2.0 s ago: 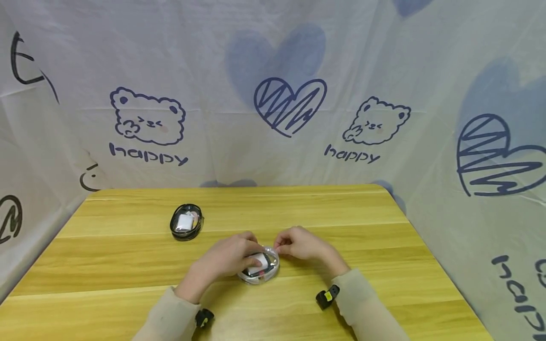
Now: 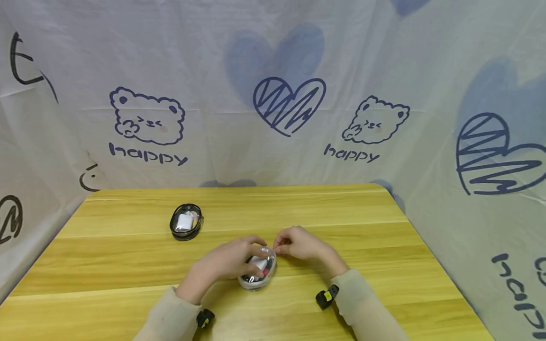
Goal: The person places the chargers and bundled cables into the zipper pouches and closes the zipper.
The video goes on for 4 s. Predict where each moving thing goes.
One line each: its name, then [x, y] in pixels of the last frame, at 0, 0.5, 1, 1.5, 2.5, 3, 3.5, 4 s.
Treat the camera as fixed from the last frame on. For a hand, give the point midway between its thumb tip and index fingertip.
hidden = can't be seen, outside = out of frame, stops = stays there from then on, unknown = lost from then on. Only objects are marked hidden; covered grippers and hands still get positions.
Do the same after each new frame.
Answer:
left hand: [266, 260] [264, 261] [264, 260] [265, 262] [264, 261] [265, 260] [255, 258] [252, 257]
right hand: [273, 247] [278, 252] [273, 246] [275, 250] [275, 251] [273, 251] [272, 252] [263, 254]

